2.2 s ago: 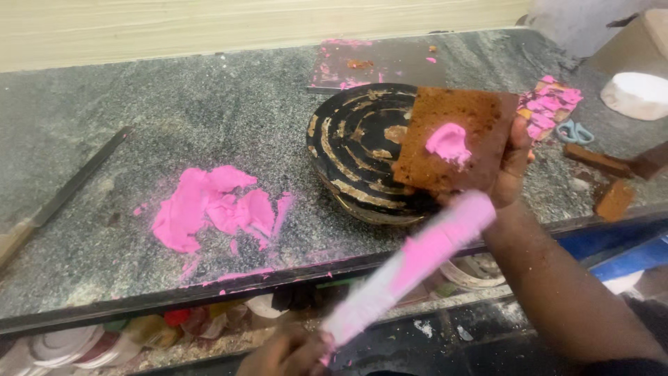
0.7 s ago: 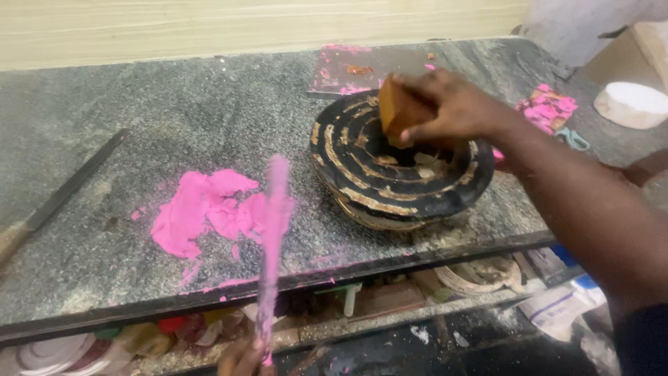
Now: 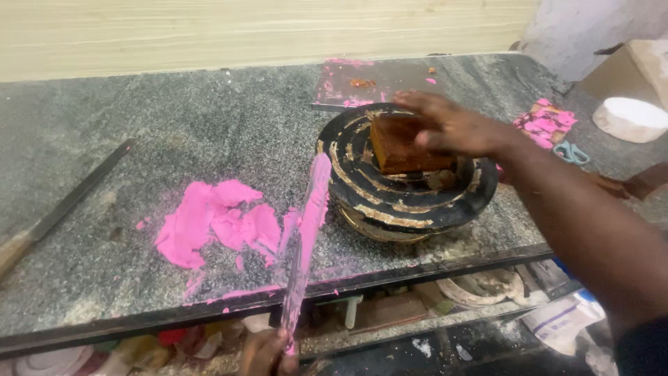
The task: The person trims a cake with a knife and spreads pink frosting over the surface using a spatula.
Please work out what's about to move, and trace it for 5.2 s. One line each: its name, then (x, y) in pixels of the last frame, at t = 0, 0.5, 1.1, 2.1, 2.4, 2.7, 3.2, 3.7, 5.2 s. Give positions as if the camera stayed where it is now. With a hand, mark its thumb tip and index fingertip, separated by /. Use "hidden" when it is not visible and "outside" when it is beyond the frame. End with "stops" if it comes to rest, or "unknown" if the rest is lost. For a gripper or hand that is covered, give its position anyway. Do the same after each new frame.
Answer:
square brown cake piece: (409, 144) (410, 137) (405, 134) (418, 129) stops
long metal icing spatula: (302, 266) (296, 259) (276, 298) (163, 327) (186, 286) (188, 289) (233, 310) (177, 299) (184, 301)
left hand: (291, 347)/(280, 324) (291, 352)/(275, 328) outside/(264, 360) outside/(141, 364) (176, 334)/(172, 313) (179, 334)/(167, 320) (231, 350)/(219, 350) (193, 345)/(164, 346) (190, 336)/(184, 322)
right hand: (419, 146)/(398, 101) (421, 171)/(408, 128) (419, 165)/(402, 120) unknown

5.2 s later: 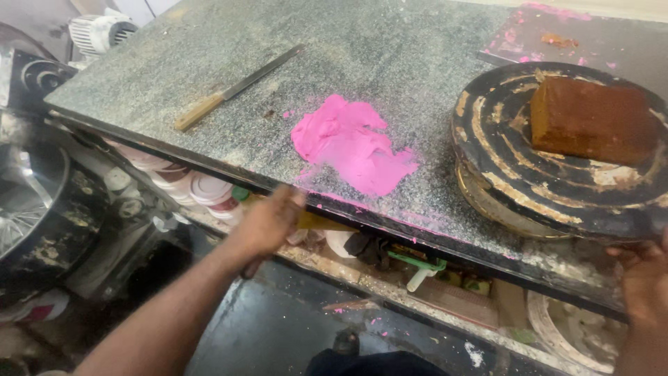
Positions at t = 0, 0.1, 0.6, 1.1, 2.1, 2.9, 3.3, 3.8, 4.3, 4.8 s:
long metal icing spatula: (300, 183) (293, 177) (322, 200) (350, 209) (280, 181) (287, 183) (332, 202) (294, 187) (308, 184) (261, 202)
left hand: (294, 208)/(293, 199) (295, 195)/(289, 192) (300, 239)/(305, 227) (316, 233)/(325, 221) (278, 195)/(280, 198) (278, 219)/(272, 216) (315, 226)/(307, 222) (292, 217)/(285, 219) (303, 214)/(299, 206) (239, 223)/(244, 225)
right hand: (667, 243)/(632, 234) outside/(637, 232) (665, 252)/(637, 239) outside/(640, 236) (640, 236)/(625, 236) (633, 242)/(624, 245) (667, 244)/(640, 239) outside/(645, 230) (663, 241)/(640, 233) (656, 244)/(631, 242)

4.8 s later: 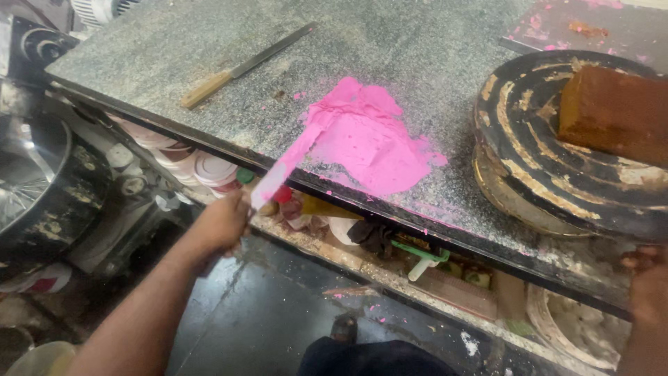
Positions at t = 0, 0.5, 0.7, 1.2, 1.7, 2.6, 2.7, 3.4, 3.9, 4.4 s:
long metal icing spatula: (272, 182) (387, 213) (386, 214) (568, 114) outside (641, 183) (621, 128) (613, 153) (605, 159) (597, 147)
round black cake turntable: (593, 146) (593, 146) (593, 146) (593, 146) (623, 154) (604, 150) (596, 150) (595, 154) (597, 151) (599, 150)
left hand: (251, 202)/(255, 205) (357, 231)/(355, 237) (359, 253)/(372, 241) (500, 177)/(528, 135) (648, 223)/(642, 192) (566, 264)/(577, 221) (563, 200)/(569, 159) (562, 209)/(568, 176) (562, 213)/(543, 186) (562, 192)/(556, 162)
right hand: outside/(648, 242) outside outside outside outside (662, 246)/(664, 235) outside outside outside outside

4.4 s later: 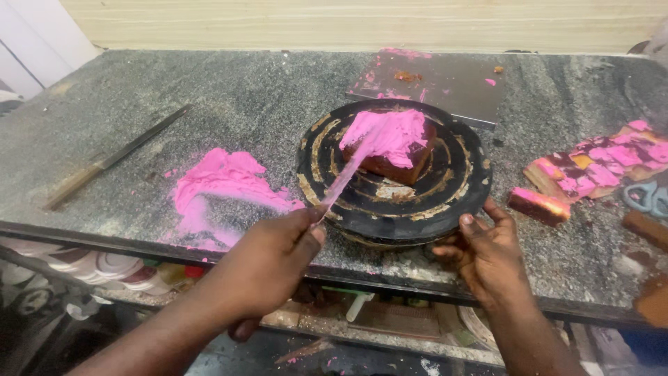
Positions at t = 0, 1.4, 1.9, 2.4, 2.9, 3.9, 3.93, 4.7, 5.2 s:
long metal icing spatula: (340, 184) (342, 185) (313, 157) (312, 149) (343, 155) (334, 161) (334, 160) (345, 171) (380, 198)
left hand: (318, 230)/(322, 202) (324, 223)/(326, 207) (286, 217)/(289, 188) (280, 197)/(288, 174) (311, 189)/(321, 174) (302, 198)/(314, 176) (302, 197)/(314, 175) (316, 211)/(326, 192) (332, 227)/(347, 214)
right hand: (467, 217)/(484, 202) (464, 227)/(482, 210) (483, 212)/(490, 198) (465, 219)/(459, 201) (471, 225)/(476, 217) (470, 214)/(457, 211) (469, 215)/(457, 212) (510, 183)/(484, 176) (510, 192)/(488, 184)

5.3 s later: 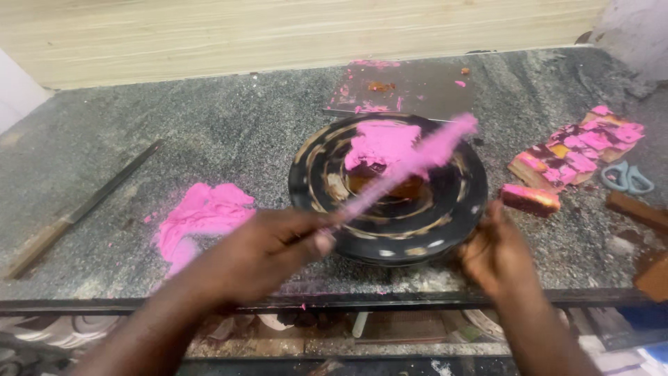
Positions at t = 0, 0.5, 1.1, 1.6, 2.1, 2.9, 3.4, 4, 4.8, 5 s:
long metal icing spatula: (373, 195) (356, 193) (341, 154) (369, 180) (330, 197) (337, 182) (323, 179) (322, 181) (343, 204) (326, 190)
left hand: (328, 243)/(336, 231) (326, 237)/(335, 217) (316, 208)/(318, 189) (332, 235)/(340, 222) (299, 247)/(311, 219) (323, 239)/(323, 215) (313, 227)/(313, 210) (312, 232)/(309, 212) (312, 263)/(322, 228) (302, 235)/(309, 210)
right hand: (498, 199)/(468, 197) (493, 192)/(472, 187) (478, 224)/(461, 219) (476, 216)/(459, 213) (486, 201)/(470, 199) (447, 242)/(432, 235) (452, 230)/(448, 231) (419, 211)/(467, 142) (421, 201)/(458, 108) (417, 204)/(454, 113)

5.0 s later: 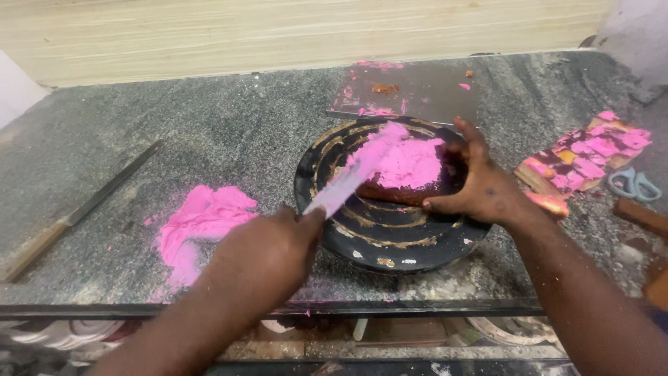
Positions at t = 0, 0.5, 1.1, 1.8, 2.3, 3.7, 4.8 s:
square brown cake piece: (403, 169) (398, 167) (400, 162) (403, 164) (401, 166) (317, 204) (317, 204)
long metal icing spatula: (337, 192) (298, 194) (257, 199) (254, 208) (263, 251) (165, 308) (159, 361)
left hand: (313, 238)/(319, 212) (277, 235)/(287, 222) (249, 215)/(243, 199) (239, 226)/(243, 215) (240, 272)/(254, 261) outside/(151, 348) outside
right hand: (427, 207)/(465, 116) (423, 203)/(464, 113) (445, 192)/(481, 120) (446, 183)/(474, 129) (445, 184)/(468, 135) (216, 238)/(221, 216) (321, 276)/(323, 259)

